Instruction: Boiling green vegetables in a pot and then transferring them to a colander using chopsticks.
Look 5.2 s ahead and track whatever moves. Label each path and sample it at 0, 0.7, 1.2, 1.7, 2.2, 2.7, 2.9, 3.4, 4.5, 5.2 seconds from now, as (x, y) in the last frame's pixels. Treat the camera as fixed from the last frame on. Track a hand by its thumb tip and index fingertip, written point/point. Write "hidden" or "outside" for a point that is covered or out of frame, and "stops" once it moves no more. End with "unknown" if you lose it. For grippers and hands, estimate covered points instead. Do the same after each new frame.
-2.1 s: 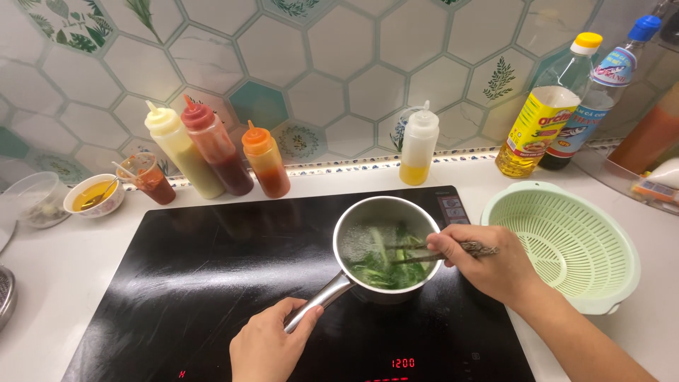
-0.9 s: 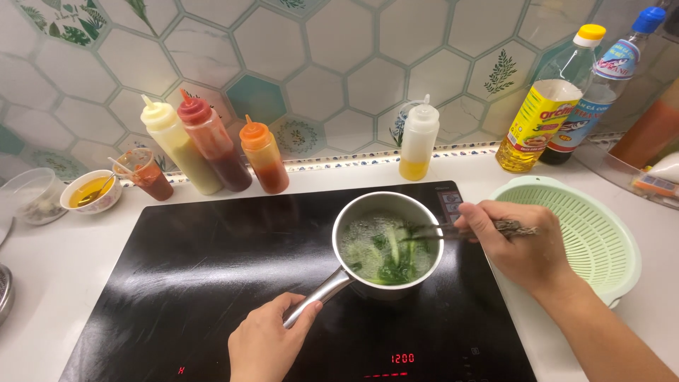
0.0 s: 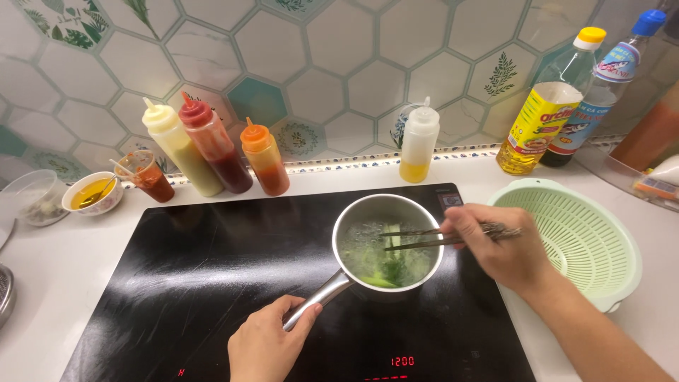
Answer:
pair of dark chopsticks: (451, 237) (440, 251) (439, 252) (439, 255) (441, 247) (444, 244) (443, 252) (442, 237) (434, 251) (443, 253)
right hand: (452, 214)/(445, 225) (430, 236)/(431, 248) (436, 239)/(433, 245) (430, 236)/(433, 252) (441, 236)/(434, 239) (439, 223)/(436, 236) (441, 233)/(438, 245) (429, 231)/(431, 233) (433, 245)/(428, 246) (433, 248)/(436, 248)

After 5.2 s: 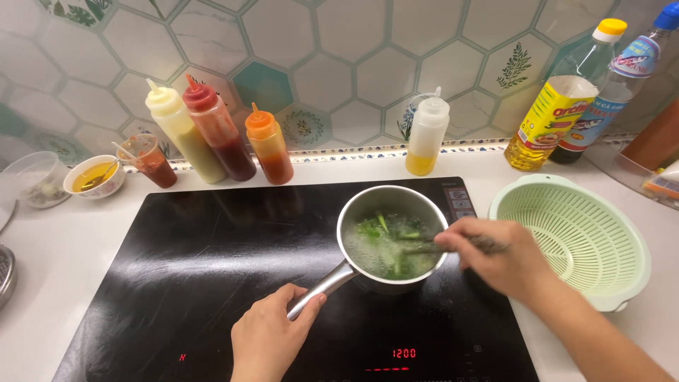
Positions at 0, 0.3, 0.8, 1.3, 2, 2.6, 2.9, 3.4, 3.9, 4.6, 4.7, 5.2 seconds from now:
pair of dark chopsticks: (451, 245) (453, 240) (446, 232) (439, 245) (450, 235) (456, 224) (465, 220) (460, 229) (459, 231) (460, 225) (444, 237) (445, 243)
leafy green vegetables: (387, 244) (392, 247) (393, 245) (393, 249) (391, 249) (391, 249) (391, 248) (392, 248) (393, 250) (401, 252) (398, 249) (387, 250)
right hand: (441, 240)/(443, 240) (454, 219)/(447, 230) (433, 227)/(435, 226) (437, 233)/(432, 238) (454, 211)/(444, 223) (450, 209)/(449, 211) (460, 198)/(458, 211) (457, 204)/(450, 214) (457, 208)/(454, 217) (457, 204)/(451, 211) (437, 223)/(431, 224) (437, 230)/(437, 234)

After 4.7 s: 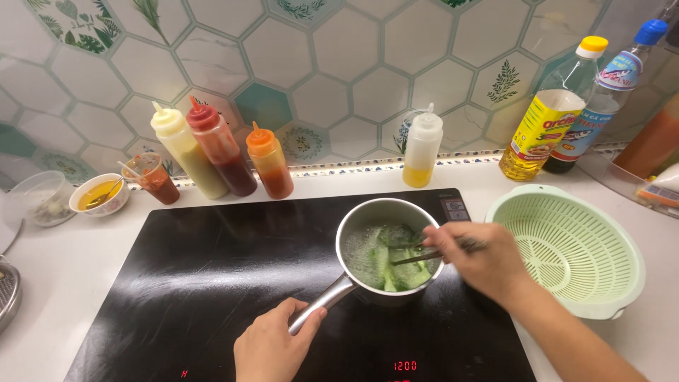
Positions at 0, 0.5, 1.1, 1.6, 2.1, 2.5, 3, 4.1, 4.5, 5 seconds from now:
pair of dark chopsticks: (439, 249) (441, 255) (446, 251) (471, 231) (456, 242) (456, 242) (428, 255) (443, 257) (438, 264) (437, 258)
right hand: (432, 236)/(427, 237) (433, 243)/(433, 246) (443, 233)/(437, 237) (467, 209)/(463, 221) (452, 220)/(445, 228) (449, 221)/(450, 231) (420, 248)/(415, 243) (439, 238)/(438, 249) (431, 250)/(427, 254) (431, 248)/(430, 254)

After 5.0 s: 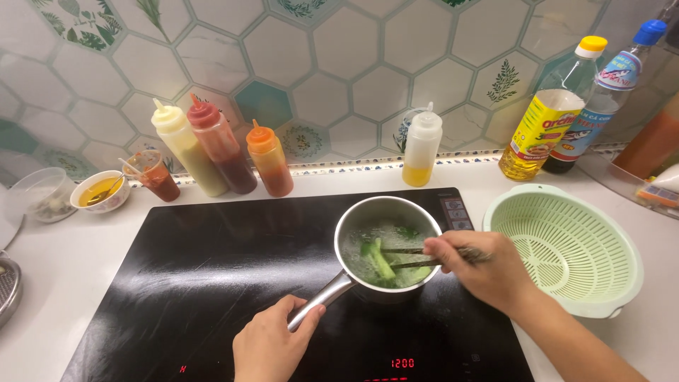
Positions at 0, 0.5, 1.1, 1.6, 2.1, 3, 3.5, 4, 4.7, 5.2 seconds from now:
pair of dark chopsticks: (436, 257) (449, 246) (448, 249) (466, 239) (452, 250) (447, 235) (437, 245) (438, 255) (415, 264) (447, 247)
leafy green vegetables: (387, 260) (385, 256) (385, 260) (391, 258) (391, 261) (391, 261) (379, 259) (373, 260) (390, 259) (393, 259)
right hand: (430, 247)/(429, 252) (447, 227)/(442, 235) (449, 230)/(441, 237) (460, 219)/(457, 231) (454, 229)/(445, 237) (447, 223)/(442, 226) (424, 214)/(437, 235) (425, 243)/(433, 248) (419, 263)/(415, 259) (448, 239)/(443, 237)

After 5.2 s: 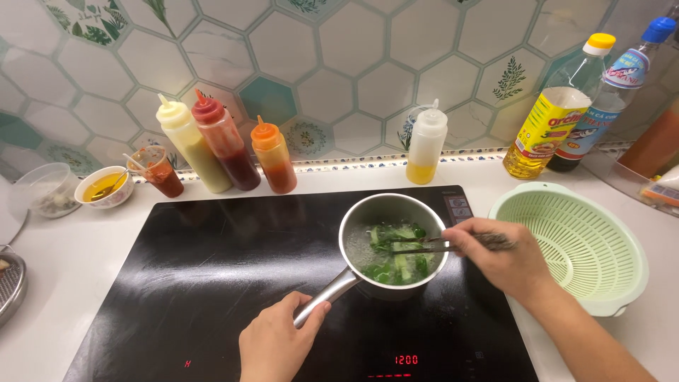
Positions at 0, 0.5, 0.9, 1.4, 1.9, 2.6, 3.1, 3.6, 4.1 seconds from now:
pair of dark chopsticks: (451, 244) (458, 231) (444, 247) (459, 232) (452, 244) (444, 235) (432, 263) (463, 230) (464, 227)
right hand: (452, 236)/(447, 235) (462, 218)/(458, 218) (445, 235)/(437, 240) (455, 220)/(455, 225) (451, 228)/(447, 236) (438, 231)/(435, 227) (429, 253)/(426, 253) (452, 213)/(462, 223) (472, 200)/(461, 208)

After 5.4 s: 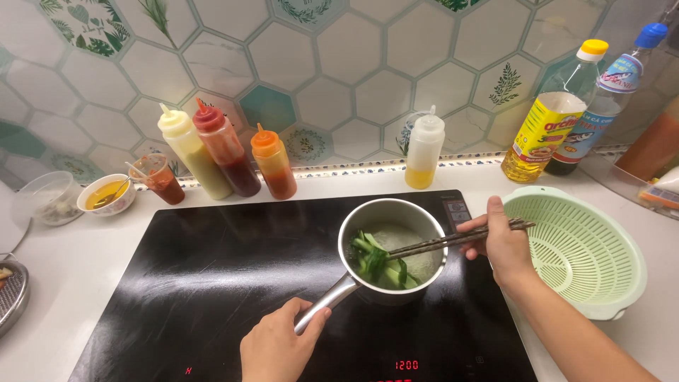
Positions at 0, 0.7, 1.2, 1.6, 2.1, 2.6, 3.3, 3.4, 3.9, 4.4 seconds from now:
pair of dark chopsticks: (459, 239) (452, 237) (465, 233) (459, 236) (448, 254) (470, 243) (452, 252) (451, 251) (439, 222) (436, 245)
leafy green vegetables: (382, 262) (392, 256) (393, 258) (396, 255) (379, 259) (391, 260) stops
right hand: (496, 199)/(464, 229) (443, 229)/(444, 234) (453, 217)/(454, 232) (445, 226)/(461, 236) (442, 238)/(446, 252) (459, 223)/(462, 235) (445, 247)/(450, 243) (449, 248)/(447, 241) (437, 219)/(434, 215) (441, 241)/(432, 242)

